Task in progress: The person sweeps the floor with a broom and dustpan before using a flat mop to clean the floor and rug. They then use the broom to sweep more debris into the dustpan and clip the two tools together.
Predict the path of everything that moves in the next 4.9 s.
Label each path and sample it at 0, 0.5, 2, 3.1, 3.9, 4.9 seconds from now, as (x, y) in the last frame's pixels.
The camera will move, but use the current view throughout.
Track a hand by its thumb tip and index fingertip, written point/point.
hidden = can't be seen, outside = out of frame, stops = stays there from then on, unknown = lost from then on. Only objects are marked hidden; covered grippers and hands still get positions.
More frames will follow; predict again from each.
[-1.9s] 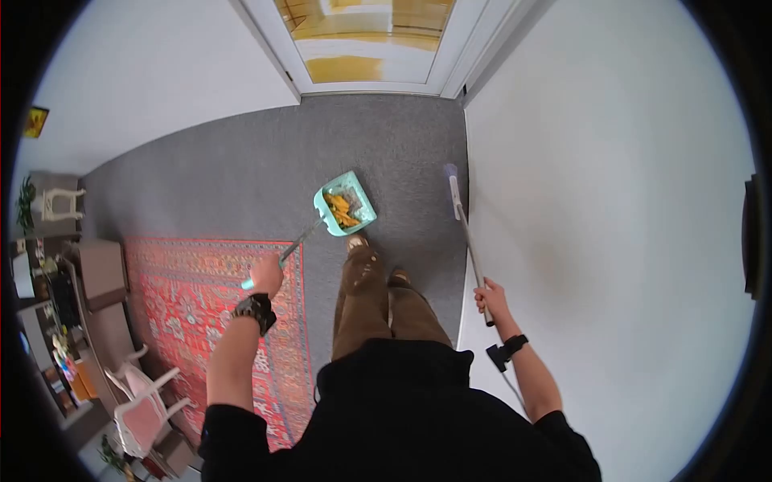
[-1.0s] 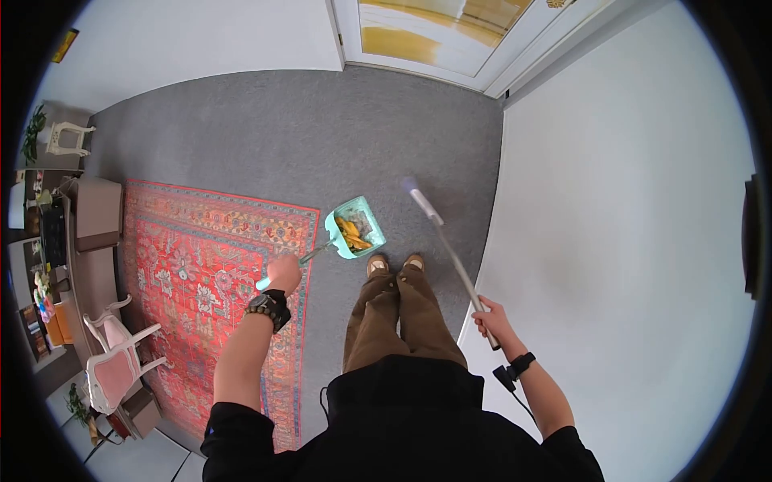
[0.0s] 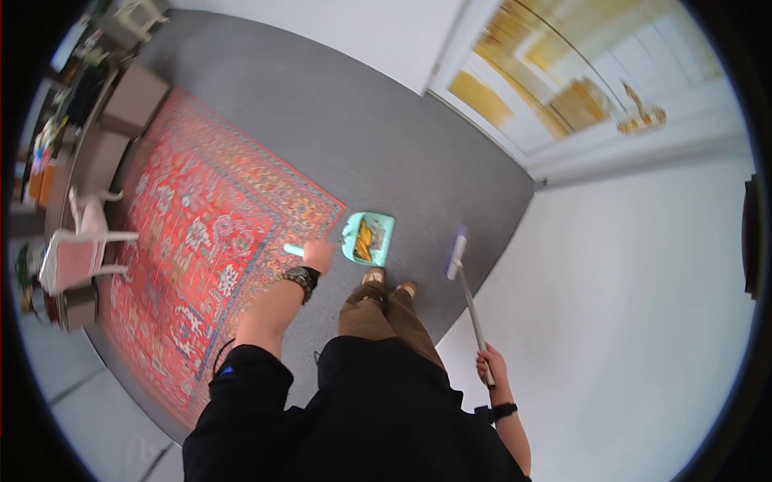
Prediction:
mint green long-handled dustpan: (365, 239) (320, 234) (204, 71) outside outside outside
broom with purple bristles and metal handle: (468, 295) (468, 278) (320, 22) outside outside (262, 2)
left hand: (325, 252)/(324, 253) (272, 309)/(268, 309) (192, 111)/(189, 120) outside outside outside
right hand: (480, 353)/(480, 341) (489, 331)/(491, 326) (344, 20)/(347, 22) outside (246, 0)/(244, 1) (242, 6)/(240, 6)

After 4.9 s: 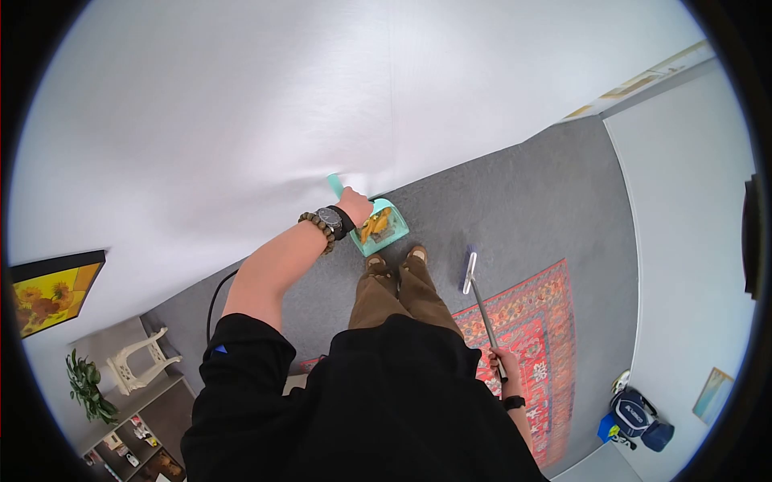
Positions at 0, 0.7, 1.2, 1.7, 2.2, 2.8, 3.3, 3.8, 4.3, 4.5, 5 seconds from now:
mint green long-handled dustpan: (378, 225) (385, 235) (392, 238) (428, 222) (428, 218) (405, 214) (393, 212) stops
broom with purple bristles and metal handle: (481, 307) (469, 325) (461, 358) (517, 316) (490, 272) (453, 265) (426, 264) (472, 255) (446, 263) (473, 249) (479, 252)
left hand: (358, 222)/(356, 215) (357, 225)/(358, 222) (351, 220)/(355, 216) (355, 230)/(360, 221) (352, 234)/(358, 223) (340, 230)/(343, 221) stops
right hand: (494, 349)/(493, 352) (466, 378)/(465, 382) (444, 400)/(438, 404) (500, 344)/(495, 346) (486, 319)/(483, 322) (460, 310)/(459, 313) (442, 310)/(441, 314) (470, 289)/(469, 294) (462, 313)/(460, 315) (472, 295)/(471, 298) (484, 298)/(483, 304)

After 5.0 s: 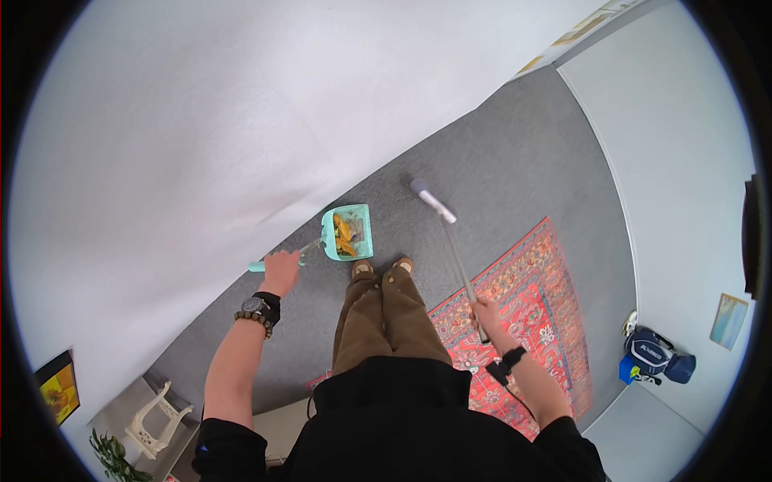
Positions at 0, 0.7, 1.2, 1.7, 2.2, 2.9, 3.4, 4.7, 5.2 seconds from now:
mint green long-handled dustpan: (345, 234) (345, 234) (344, 233) (345, 233) (344, 231) (339, 232) (339, 232) (365, 206) (359, 206)
broom with purple bristles and metal handle: (456, 253) (443, 262) (427, 250) (418, 278) (429, 239) (408, 222) (400, 232) (494, 313) (493, 317)
left hand: (295, 268)/(294, 260) (295, 269)/(295, 261) (293, 266)/(294, 261) (293, 266)/(294, 263) (292, 269)/(292, 269) (291, 267)/(289, 264) (294, 265)/(291, 262) (338, 174)/(337, 180) (341, 170)/(335, 169)
right hand: (472, 303)/(471, 309) (467, 317)/(466, 319) (443, 291)/(444, 295) (436, 318)/(438, 321) (453, 285)/(455, 291) (454, 244)/(457, 249) (449, 251)/(454, 256) (514, 350)/(512, 355) (509, 355)/(506, 365)

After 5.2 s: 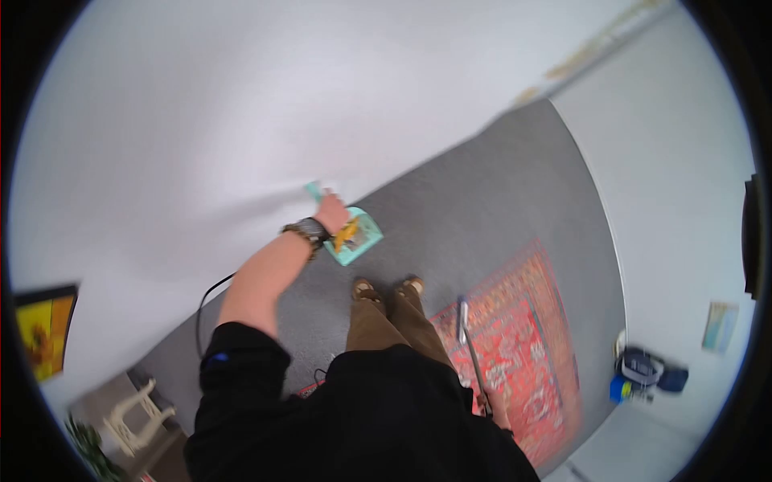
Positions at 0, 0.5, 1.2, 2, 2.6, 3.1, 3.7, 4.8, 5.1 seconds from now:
broom with purple bristles and metal handle: (472, 353) (516, 316) (515, 293) (516, 310) (512, 308) (512, 318) (489, 328) (438, 295) (475, 316)
left hand: (341, 219)/(336, 217) (374, 263)/(382, 248) (416, 301)/(418, 292) (398, 318)/(399, 305) (390, 329)/(391, 315) (366, 337)/(371, 323) (319, 324)/(323, 310) (310, 338)/(312, 319) (315, 339)/(317, 320)
right hand: (484, 386)/(481, 396) (510, 351)/(505, 355) (518, 331)/(513, 332) (522, 348)/(517, 350) (518, 342)/(513, 344) (507, 344)/(503, 346) (482, 357)/(478, 359) (450, 342)/(444, 341) (467, 345)/(463, 347)

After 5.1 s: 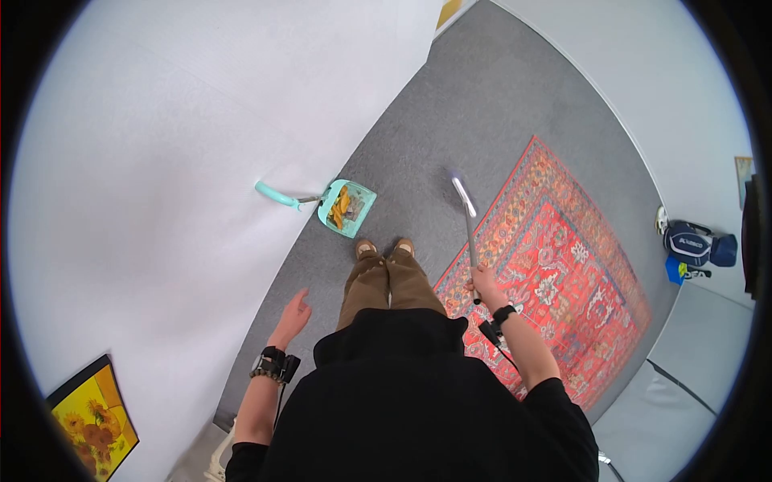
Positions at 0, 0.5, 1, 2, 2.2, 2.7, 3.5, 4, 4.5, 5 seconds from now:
broom with purple bristles and metal handle: (469, 235) (436, 241) (527, 294) (383, 446) (382, 453) (390, 458) (398, 443) (429, 435) (435, 409) (444, 412)
left hand: (309, 309)/(306, 292) (306, 306)/(306, 292) (313, 293)/(320, 284) (308, 276)/(318, 275) (329, 298)/(339, 296) (341, 356)/(354, 348) (359, 339)/(369, 335) (344, 333)/(354, 326) (299, 348)/(307, 337) (316, 356)/(327, 347)
right hand: (472, 268)/(469, 271) (462, 282)/(454, 282) (508, 320)/(506, 322) (367, 450)/(362, 455) (368, 458)/(363, 461) (368, 460)/(364, 461) (386, 442)/(383, 443) (404, 448)/(407, 442) (411, 421)/(412, 419) (423, 418)/(424, 415)

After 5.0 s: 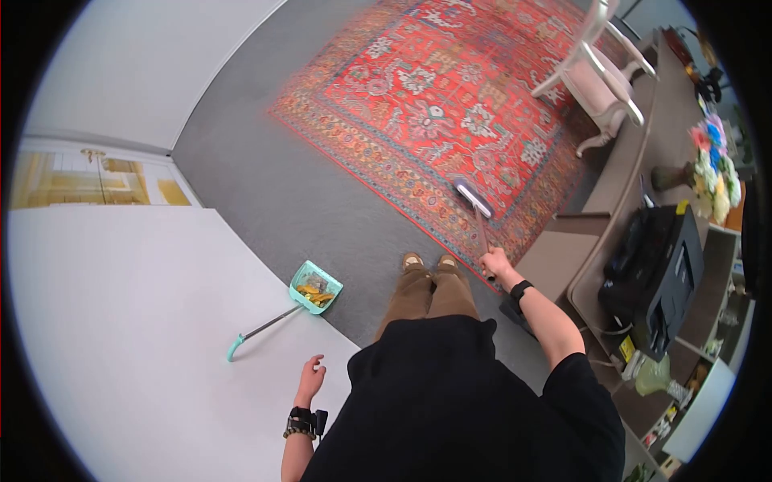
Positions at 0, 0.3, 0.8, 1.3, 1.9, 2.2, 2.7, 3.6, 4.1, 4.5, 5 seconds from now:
broom with purple bristles and metal handle: (481, 228) (378, 234) (471, 165) (351, 134) (352, 93) (251, 104) (325, 48) (295, 21) (262, 16) (234, 6) outside
left hand: (322, 369)/(321, 356) (327, 381)/(325, 370) (326, 352)/(325, 342) (304, 280)/(304, 272) (275, 248)/(277, 243) (250, 242)/(252, 237) (229, 205)/(233, 202) (203, 126)/(208, 127) (199, 109)/(203, 110) (198, 82)/(201, 85) outside
right hand: (482, 259)/(481, 257) (413, 257)/(412, 246) (472, 191)/(474, 187) (374, 145)/(375, 144) (352, 107)/(352, 105) (272, 98)/(274, 94) (329, 58)/(330, 58) (303, 22)/(305, 20) (257, 24)/(259, 22) outside outside

